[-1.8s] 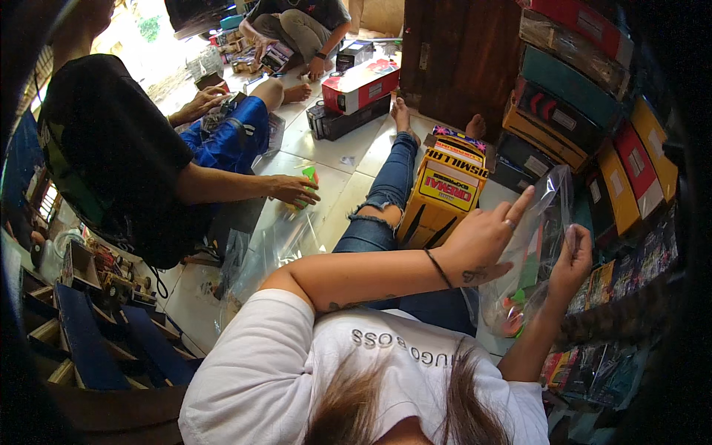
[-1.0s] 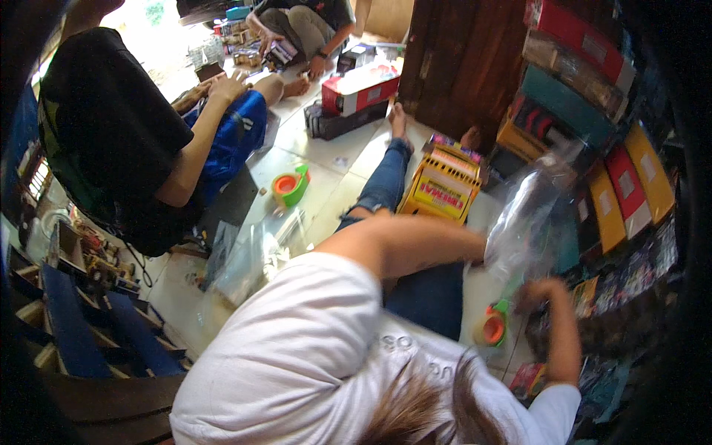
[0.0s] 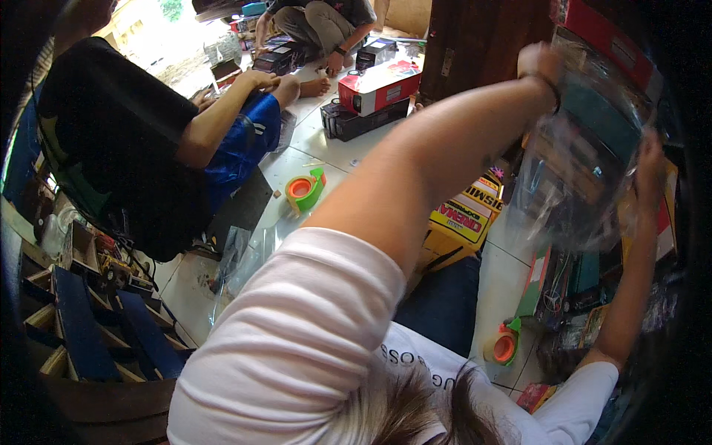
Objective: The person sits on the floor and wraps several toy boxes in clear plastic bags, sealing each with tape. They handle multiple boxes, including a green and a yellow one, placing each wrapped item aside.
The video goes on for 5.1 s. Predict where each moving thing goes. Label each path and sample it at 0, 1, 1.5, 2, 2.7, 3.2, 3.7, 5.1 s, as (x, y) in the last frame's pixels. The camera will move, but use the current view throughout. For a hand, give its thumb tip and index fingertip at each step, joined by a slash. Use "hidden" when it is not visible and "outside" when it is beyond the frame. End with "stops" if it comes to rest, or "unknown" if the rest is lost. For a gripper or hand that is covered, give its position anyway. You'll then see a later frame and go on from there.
yellow wooden toy truck: (462, 220) (462, 220) (462, 220) (455, 212) (464, 229) (458, 234) (463, 233) (420, 244)
clear plastic bag: (578, 156) (471, 129) (497, 161) (515, 232) (476, 236) (472, 232) (474, 217) (415, 226)
left hand: (551, 70)/(547, 64) (448, 133)/(441, 132) (399, 247)/(402, 241) (424, 194)/(423, 198) (399, 213)/(403, 218) (413, 198)/(416, 204) (418, 202)/(417, 194) (341, 169)/(311, 111)
right hand: (642, 139)/(643, 136) (510, 163)/(510, 179) (465, 281)/(471, 275) (483, 216)/(470, 223) (465, 307)/(461, 317) (465, 308)/(461, 319) (465, 304)/(460, 316) (513, 227)/(524, 227)

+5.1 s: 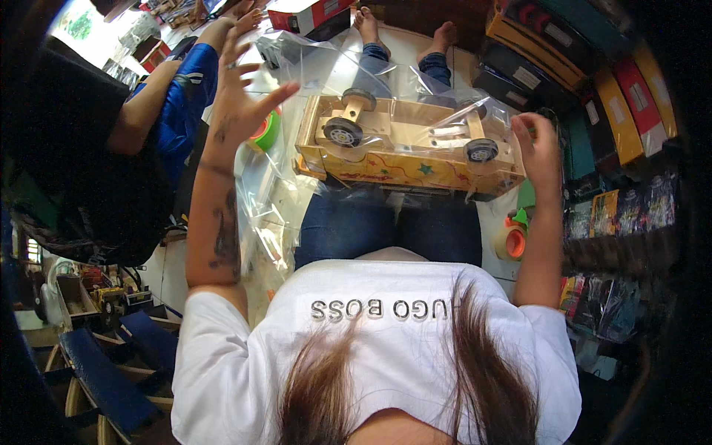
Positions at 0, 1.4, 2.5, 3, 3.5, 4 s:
yellow wooden toy truck: (409, 145) (443, 145) (510, 55) (492, 131) (457, 98) (446, 102)
clear plastic bag: (395, 128) (404, 126) (469, 33) (468, 133) (420, 101) (413, 103)
left hand: (293, 84)/(241, 35) (211, 80)/(212, 85) (286, 57)/(243, 32) (462, 70)/(460, 81) (331, 55)/(374, 60) (329, 75)/(371, 75)
right hand: (508, 112)/(517, 112) (564, 114)/(543, 101) unknown

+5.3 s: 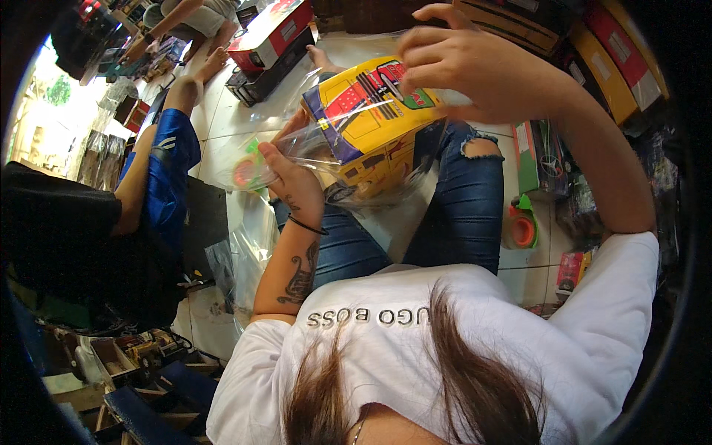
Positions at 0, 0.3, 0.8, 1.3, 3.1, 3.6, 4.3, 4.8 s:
yellow wooden toy truck: (373, 128) (327, 140) (321, 164) (365, 132) (375, 186) (369, 187) (373, 191) (365, 190)
clear plastic bag: (350, 131) (316, 139) (314, 165) (343, 140) (377, 157) (359, 165) (363, 169) (354, 171)
left hand: (261, 143)/(294, 123) (223, 162)/(250, 136) (212, 188)/(232, 163) (253, 171)/(273, 134) (260, 148)/(228, 87) (310, 124)/(300, 120) (292, 141)/(280, 127) (192, 187)/(191, 182)
right hand: (426, 83)/(416, 70) (462, 10)/(448, 11) (373, 159)/(380, 130) (419, 191)/(410, 38) (480, 172)/(456, 107) (453, 191)/(429, 114) (569, 90)/(545, 101) (560, 88)/(553, 97)

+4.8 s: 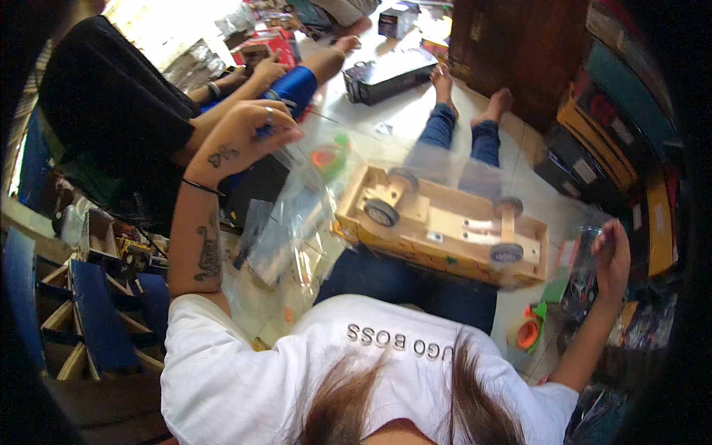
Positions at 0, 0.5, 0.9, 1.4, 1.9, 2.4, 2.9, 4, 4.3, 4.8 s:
yellow wooden toy truck: (439, 226) (490, 191) (509, 172) (488, 210) (464, 177) (393, 174) (395, 199) (477, 194) (474, 195) (469, 197)
clear plastic bag: (439, 206) (481, 160) (513, 149) (480, 196) (458, 171) (386, 169) (391, 196) (458, 194) (455, 193) (448, 195)
left hand: (297, 139)/(296, 134) (285, 141)/(294, 144) (527, 201)/(517, 104) (515, 189)/(506, 182) (385, 137)/(398, 142) (305, 151)/(326, 142) (308, 155)/(327, 144) (392, 183)/(418, 162) (404, 188)/(421, 162) (383, 200)/(385, 173)

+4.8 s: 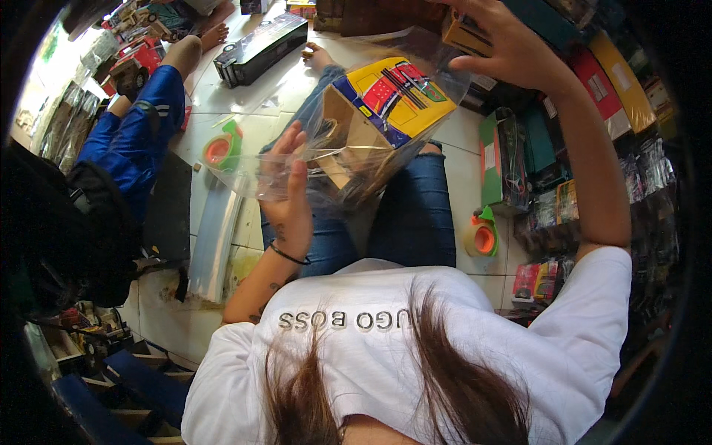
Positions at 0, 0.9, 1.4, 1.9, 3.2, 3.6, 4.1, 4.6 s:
yellow wooden toy truck: (376, 128) (365, 133) (359, 128) (350, 127) (377, 127) (369, 123) (355, 141) (350, 139)
clear plastic bag: (354, 133) (331, 153) (307, 149) (295, 156) (365, 135) (358, 128) (344, 143) (305, 163)
left hand: (288, 163)/(280, 137) (444, 185)/(443, 122) (423, 155)/(381, 90) (412, 153)/(364, 91) (368, 157)/(350, 110) (367, 159)/(350, 114) (360, 153)/(337, 106) (405, 185)/(383, 121)
right hand: (454, 54)/(432, 9) (380, 57)/(373, 53) (385, 80)/(372, 71) (391, 89)/(367, 79) (491, 237)/(504, 225) (482, 234)/(498, 229) (378, 103)/(372, 92) (382, 97)/(368, 84)

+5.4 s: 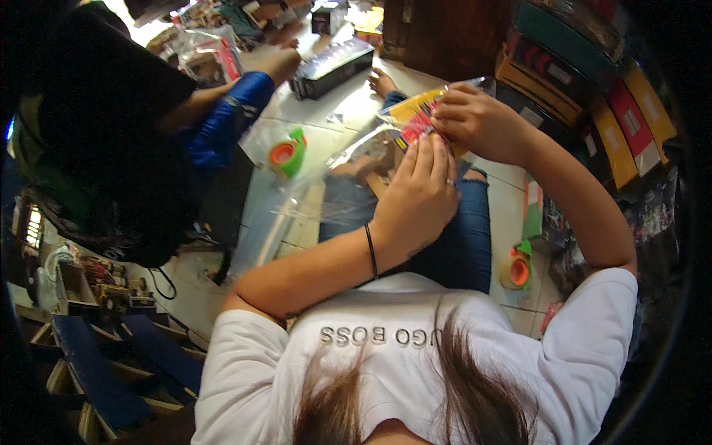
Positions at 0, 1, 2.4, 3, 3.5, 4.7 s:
yellow wooden toy truck: (412, 139) (415, 129) (417, 127) (418, 126) (413, 130) (423, 135)
clear plastic bag: (373, 156) (371, 143) (373, 141) (373, 139) (378, 139) (378, 147)
left hand: (456, 187)/(445, 146) (440, 152)/(426, 123) (448, 154)/(434, 126) (441, 159)/(425, 129) (440, 178)/(443, 148) (452, 173)/(441, 128)
right hand: (448, 136)/(441, 126) (447, 140)/(434, 125) (447, 142)/(434, 126) (444, 141)/(430, 125) (445, 138)/(438, 125) (440, 109)/(422, 90)

